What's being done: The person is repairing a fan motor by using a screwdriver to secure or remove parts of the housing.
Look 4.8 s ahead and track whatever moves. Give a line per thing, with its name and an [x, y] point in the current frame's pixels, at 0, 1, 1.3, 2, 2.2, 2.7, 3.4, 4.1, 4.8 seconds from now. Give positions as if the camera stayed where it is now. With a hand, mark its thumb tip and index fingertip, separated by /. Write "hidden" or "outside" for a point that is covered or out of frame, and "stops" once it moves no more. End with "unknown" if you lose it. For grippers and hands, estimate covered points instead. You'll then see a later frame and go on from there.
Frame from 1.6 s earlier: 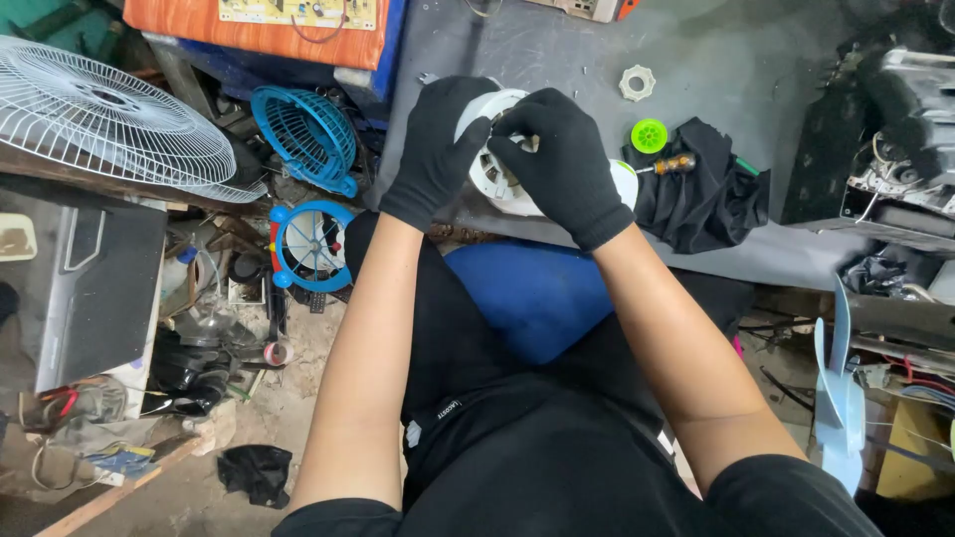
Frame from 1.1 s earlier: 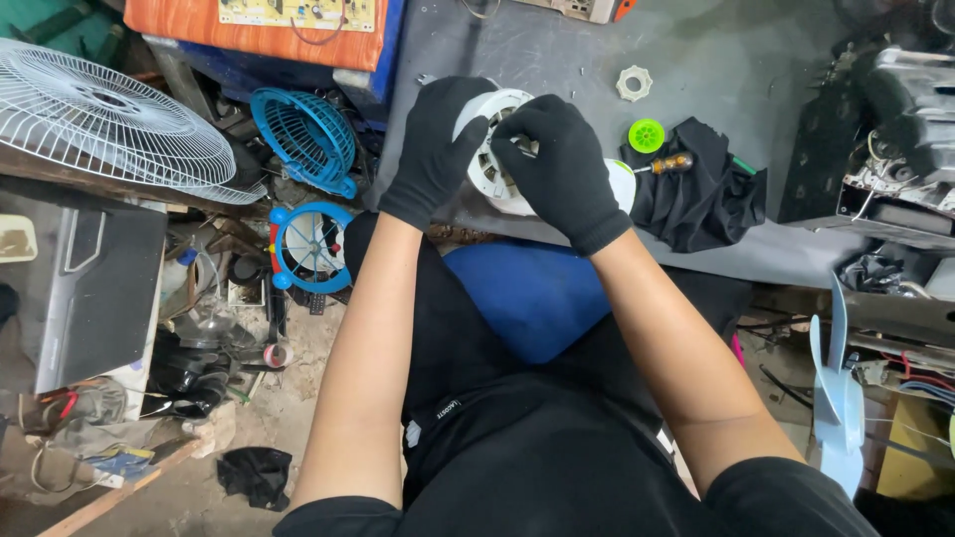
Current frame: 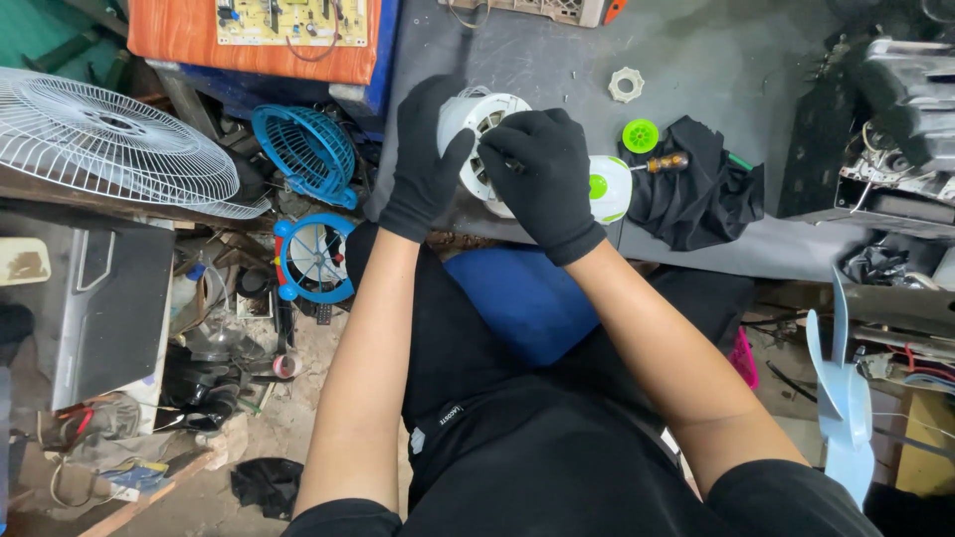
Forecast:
white fan body with motor housing: [475, 152] [478, 132] [477, 133] [475, 136] [477, 140] [467, 141] [466, 141] [513, 156] [510, 153]
stubby amber-handled screwdriver: [664, 163] [664, 163] [664, 163] [664, 163] [664, 163] [664, 163] [664, 163] [665, 162] [706, 129]
left hand: [468, 132]/[455, 84] [464, 143]/[431, 91] [462, 147]/[432, 91] [466, 148]/[432, 94] [468, 142]/[446, 90] [457, 153]/[420, 102] [458, 151]/[431, 99] [463, 147]/[433, 99] [460, 141]/[431, 98]
right hand: [491, 139]/[487, 151] [494, 156]/[485, 122] [501, 146]/[492, 121] [495, 156]/[483, 130] [494, 154]/[491, 134] [481, 142]/[482, 147] [479, 142]/[485, 139] [683, 172]/[677, 147] [716, 132]/[717, 128]

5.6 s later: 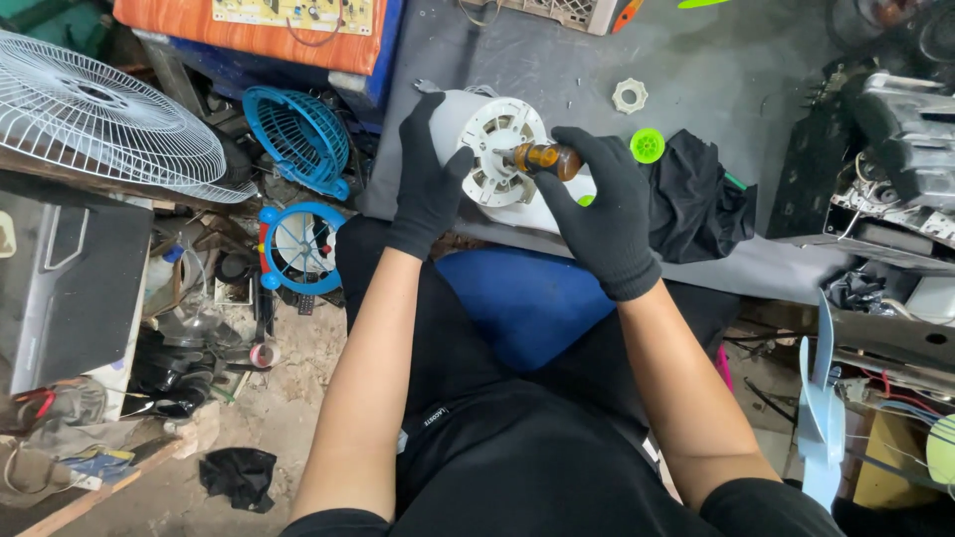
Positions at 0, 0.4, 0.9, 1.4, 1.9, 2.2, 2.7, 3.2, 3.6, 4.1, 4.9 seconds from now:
stubby amber-handled screwdriver: [540, 157] [533, 157] [533, 156] [529, 159] [512, 161] [516, 164] [531, 150] [532, 150] [529, 151] [533, 134] [534, 147]
left hand: [468, 152]/[439, 100] [468, 152]/[439, 99] [467, 154]/[439, 101] [468, 153]/[438, 101] [474, 149]/[436, 97] [474, 145]/[436, 95] [480, 143]/[438, 95] stops
right hand: [545, 169]/[555, 137] [540, 168]/[550, 136] [539, 166]/[551, 136] [530, 171]/[545, 138] [531, 171]/[518, 129] [524, 167]/[517, 134] [520, 156]/[538, 118] [535, 150]/[540, 107] [535, 161]/[529, 105] [523, 138]/[530, 99] [528, 154]/[538, 116]

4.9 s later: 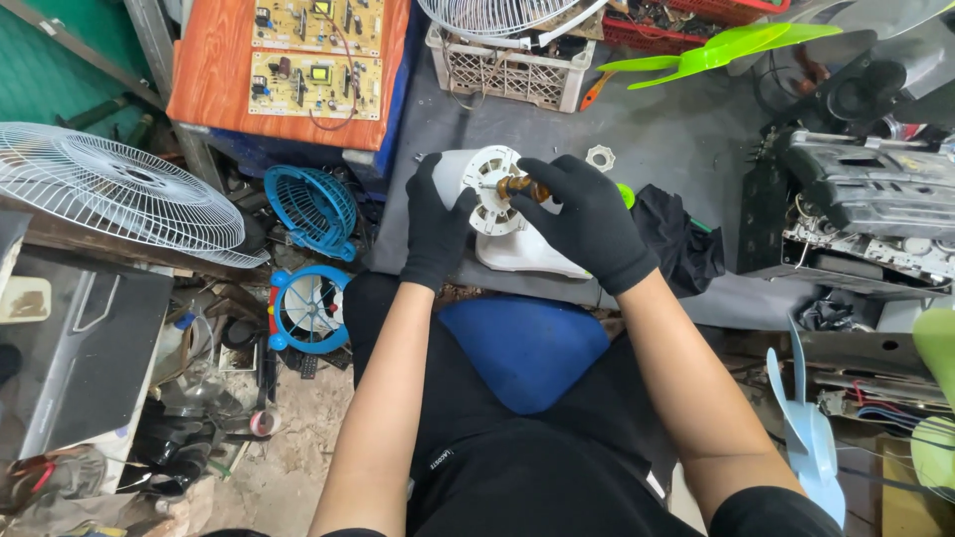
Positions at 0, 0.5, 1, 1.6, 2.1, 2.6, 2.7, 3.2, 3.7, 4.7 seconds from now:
white fan body with motor housing: [492, 201] [494, 202] [488, 201] [490, 202] [497, 205] [505, 212] [506, 212] [475, 197] stops
stubby amber-handled screwdriver: [518, 186] [515, 182] [504, 182] [506, 185] [528, 188] [662, 227] stops
left hand: [473, 191]/[436, 157] [472, 188]/[436, 154] [469, 184]/[436, 153] [473, 187]/[437, 155] [473, 197]/[436, 162] [470, 208]/[434, 171] stops
right hand: [515, 196]/[520, 166] [515, 191]/[517, 161] [505, 190]/[506, 178] [508, 196]/[501, 161] [532, 171]/[540, 169] [654, 219]/[667, 223] [651, 209]/[668, 212] [485, 197]/[488, 185] [486, 194]/[488, 193] [486, 199]/[488, 202]

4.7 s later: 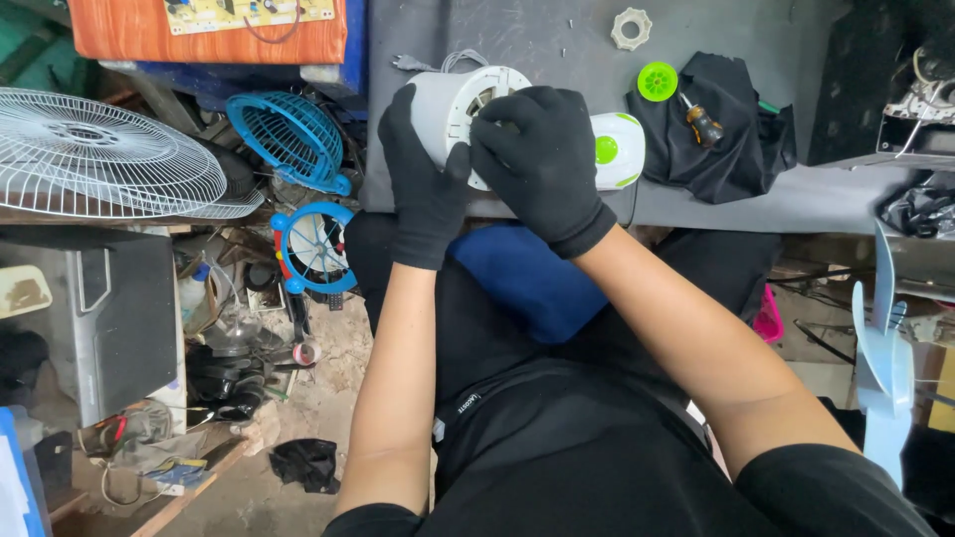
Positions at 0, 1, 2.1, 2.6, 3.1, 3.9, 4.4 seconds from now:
white fan body with motor housing: [460, 128] [494, 138] [504, 141] [500, 146] [495, 146] [486, 142] [486, 145]
left hand: [461, 143]/[409, 89] [458, 151]/[411, 96] [456, 137]/[420, 73] [461, 148]/[440, 82] [455, 115]/[459, 74] [450, 130]/[452, 72] [439, 131]/[438, 67]
right hand: [474, 133]/[477, 136] [582, 77]/[565, 82] [605, 126]/[598, 127] [599, 131]/[590, 131] [604, 126]/[595, 131] [597, 126]/[591, 130] [596, 131]/[588, 131]

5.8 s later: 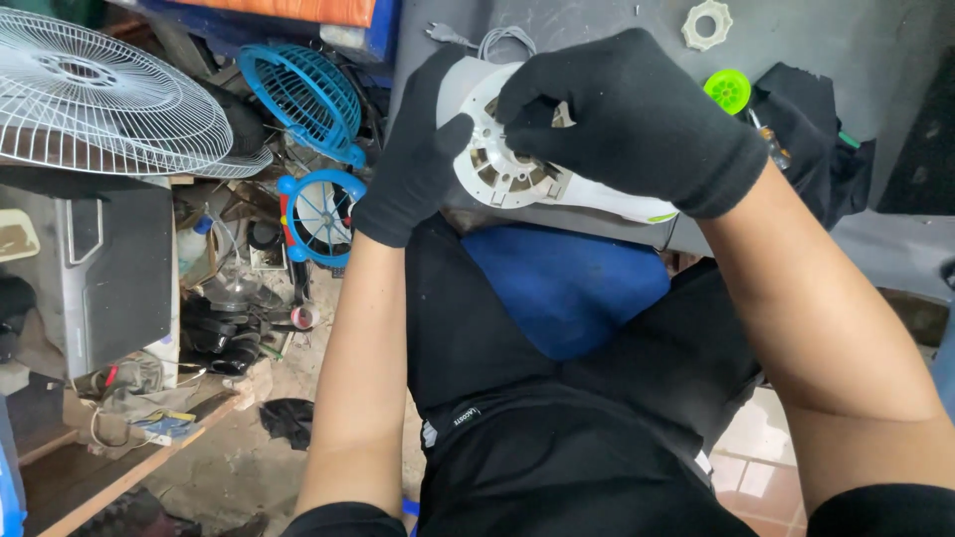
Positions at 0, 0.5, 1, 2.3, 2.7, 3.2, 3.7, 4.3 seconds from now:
white fan body with motor housing: [500, 152] [500, 166] [527, 159] [539, 145] [541, 146] [527, 141] [517, 142] [506, 138]
stubby amber-handled screwdriver: [770, 145] [770, 145] hidden [767, 127] [774, 133] [621, 123] [573, 130] [542, 156]
left hand: [467, 115]/[455, 51] [475, 108]/[454, 49] [472, 121]/[459, 53] [475, 121]/[462, 53] [473, 122]/[462, 57] [521, 190]/[481, 114] [481, 105]/[459, 48] [480, 97]/[461, 49]
right hand: [511, 129]/[509, 118] [489, 125]/[489, 132] [492, 127]/[516, 83] [764, 139]/[756, 142] [771, 127]/[788, 144] [647, 116]/[644, 84] [565, 119]/[571, 89] [534, 157]/[520, 128]

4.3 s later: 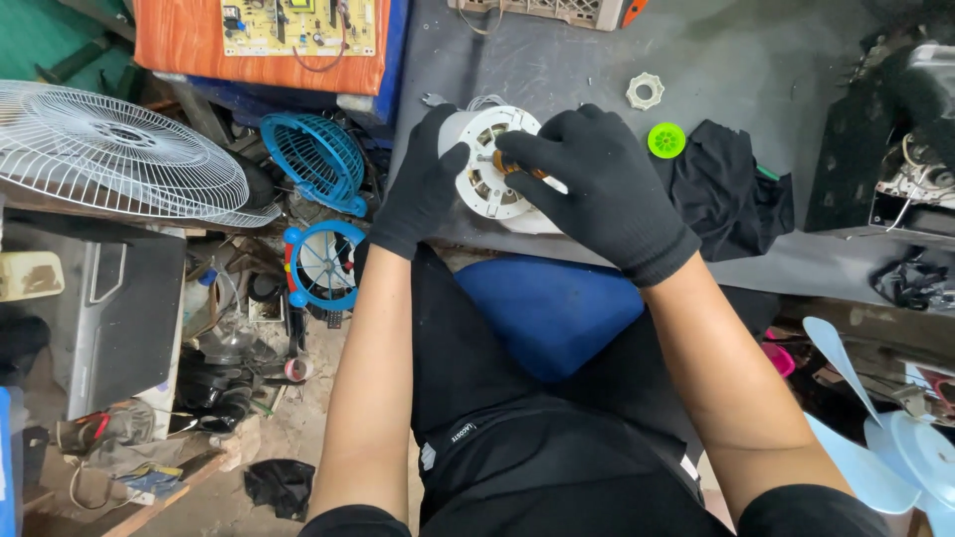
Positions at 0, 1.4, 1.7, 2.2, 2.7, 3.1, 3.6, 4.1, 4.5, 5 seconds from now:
stubby amber-handled screwdriver: [515, 163] [496, 168] [482, 168] [488, 172] [484, 175] [494, 172] [501, 175] [510, 162] [503, 155] [509, 161]
right hand: [510, 166]/[497, 144] [511, 169]/[493, 116] [498, 159]/[478, 106] [502, 153]/[483, 107] [502, 161]/[476, 109] [511, 148]/[498, 100] [505, 172]/[493, 128] [497, 165]/[508, 114] [502, 139]/[543, 140] [510, 166]/[511, 150]

